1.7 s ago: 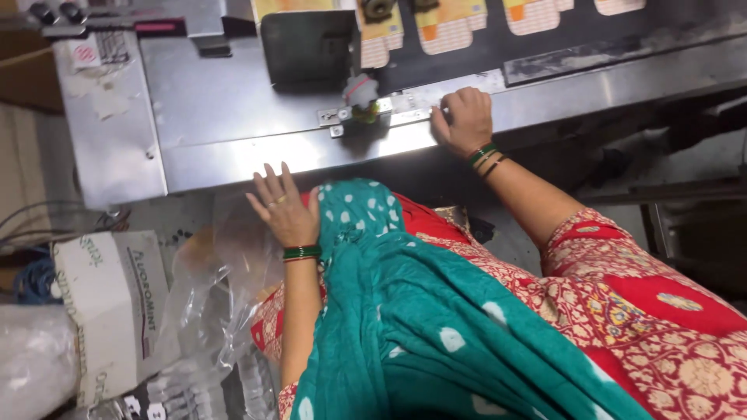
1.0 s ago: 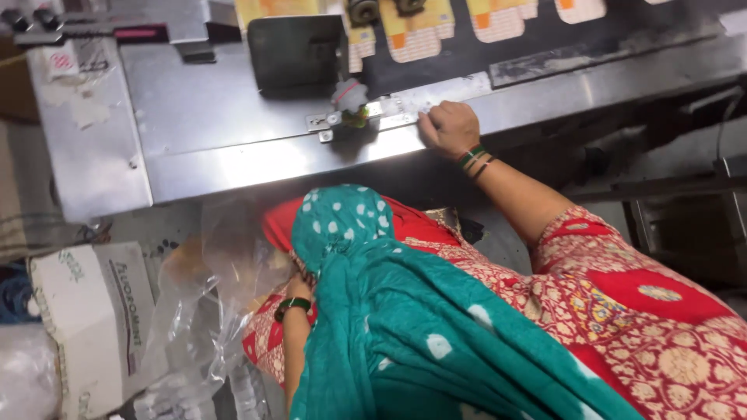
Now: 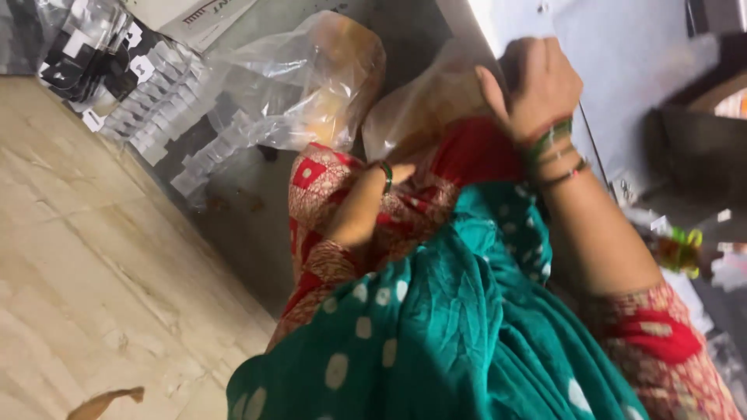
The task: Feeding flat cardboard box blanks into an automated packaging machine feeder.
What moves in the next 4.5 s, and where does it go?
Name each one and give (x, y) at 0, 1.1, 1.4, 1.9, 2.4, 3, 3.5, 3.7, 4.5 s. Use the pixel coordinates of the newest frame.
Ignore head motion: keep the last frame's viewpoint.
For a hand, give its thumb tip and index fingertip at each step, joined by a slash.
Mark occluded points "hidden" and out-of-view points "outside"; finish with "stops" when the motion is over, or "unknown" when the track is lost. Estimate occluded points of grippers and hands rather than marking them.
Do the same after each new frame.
stack of orange box blanks: hidden (419, 101) (412, 103) (404, 114) (476, 137) (496, 143) (510, 156) (542, 163) (494, 135)
left hand: (395, 111)/(383, 77) (413, 109)/(395, 91) (414, 113)/(397, 100) (388, 144)/(391, 127) (428, 148)/(441, 122) (459, 130)/(484, 115) (483, 144)/(504, 128) (504, 151)/(519, 140) (463, 120)/(476, 110)
right hand: (487, 70)/(515, 57) (485, 134)/(535, 117) (477, 137)/(528, 115) (479, 99)/(517, 89) (534, 126)/(505, 101) (544, 166)/(526, 160) (639, 178)/(613, 172) (654, 173)/(627, 156) (591, 248)/(559, 253)

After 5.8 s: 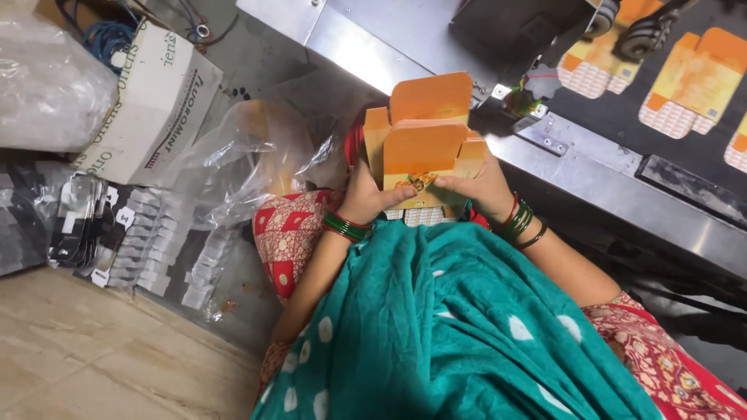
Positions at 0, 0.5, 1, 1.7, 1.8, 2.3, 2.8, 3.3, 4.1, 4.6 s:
stack of orange box blanks: (425, 152) (423, 160) (424, 178) (373, 144) (366, 143) (397, 155) (396, 151) (396, 154) (425, 147) (419, 181)
single orange box blank: hidden (457, 96) (475, 104) (420, 146) (419, 149) (456, 139) (530, 77) hidden hidden hidden
left hand: (414, 190)/(384, 130) (394, 169)/(365, 122) (418, 189)/(392, 138) (383, 154)/(362, 134) (379, 154)/(362, 139) (393, 150)/(376, 136) (380, 147)/(361, 140) (377, 148)/(367, 132) (408, 175)/(387, 102) (327, 126)/(382, 107)
right hand: (438, 183)/(445, 137) (436, 190)/(450, 141) (535, 95)/(533, 87) (402, 154)/(407, 113) (404, 164)/(405, 121) (464, 166)/(464, 123) (558, 101)/(563, 72) (454, 174)/(433, 169) (424, 182)/(459, 119) (440, 186)/(450, 160)

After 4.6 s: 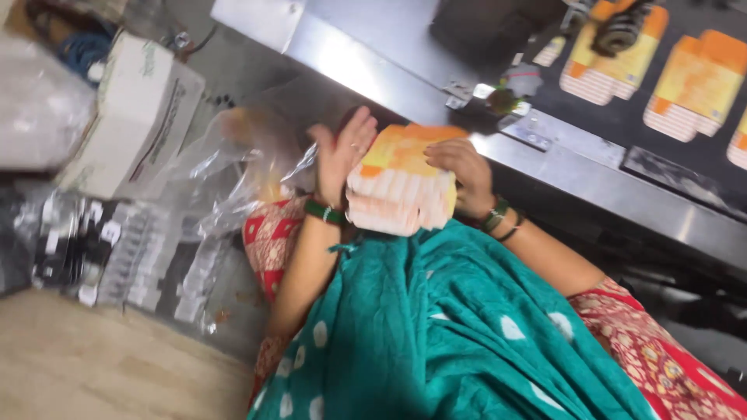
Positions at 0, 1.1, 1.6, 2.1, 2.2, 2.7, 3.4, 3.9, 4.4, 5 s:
stack of orange box blanks: (404, 178) (387, 179) (387, 184) (385, 177) (378, 182) (423, 136) (421, 95) outside outside outside
left hand: (307, 131)/(362, 107) (360, 94)/(383, 56) (382, 126)/(423, 104) (364, 123)/(418, 92) (363, 132)/(400, 104) (334, 91)/(364, 50) (418, 117)/(400, 84) outside outside outside
right hand: (424, 182)/(432, 156) (415, 166)/(389, 152) (410, 159)/(386, 153) (408, 169)/(382, 160) (404, 174)/(379, 166) (452, 139)/(438, 114) (527, 118)/(544, 97) (567, 152)/(596, 142) (564, 148)/(592, 140) (561, 149)/(587, 140)

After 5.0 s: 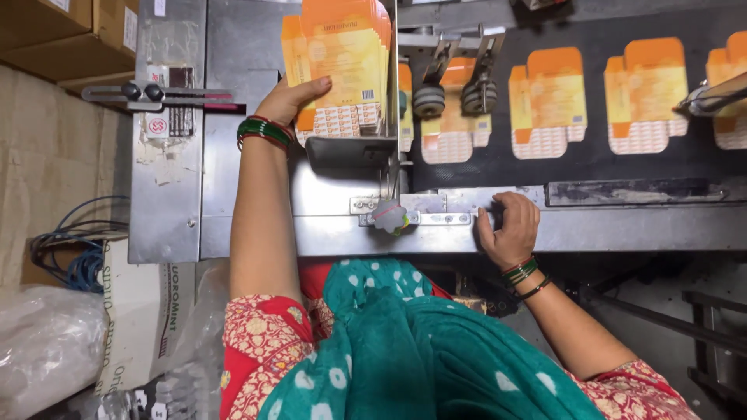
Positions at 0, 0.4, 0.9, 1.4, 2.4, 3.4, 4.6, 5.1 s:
stack of orange box blanks: (338, 70) (348, 77) (348, 80) (352, 81) (356, 79) (364, 91) stops
left hand: (329, 82)/(328, 62) (342, 88)/(333, 72) (343, 91)/(332, 93) (339, 89)/(310, 93) (336, 98)/(321, 65) (357, 213)/(304, 180) (358, 212)/(324, 184) (361, 232)/(336, 203)
right hand: (481, 212)/(497, 198) (481, 210)/(495, 197) (482, 210)/(495, 197) (480, 212)/(493, 199) (479, 206)/(491, 192) (480, 198)/(486, 187) (487, 196)/(493, 190) (485, 194)/(489, 193)

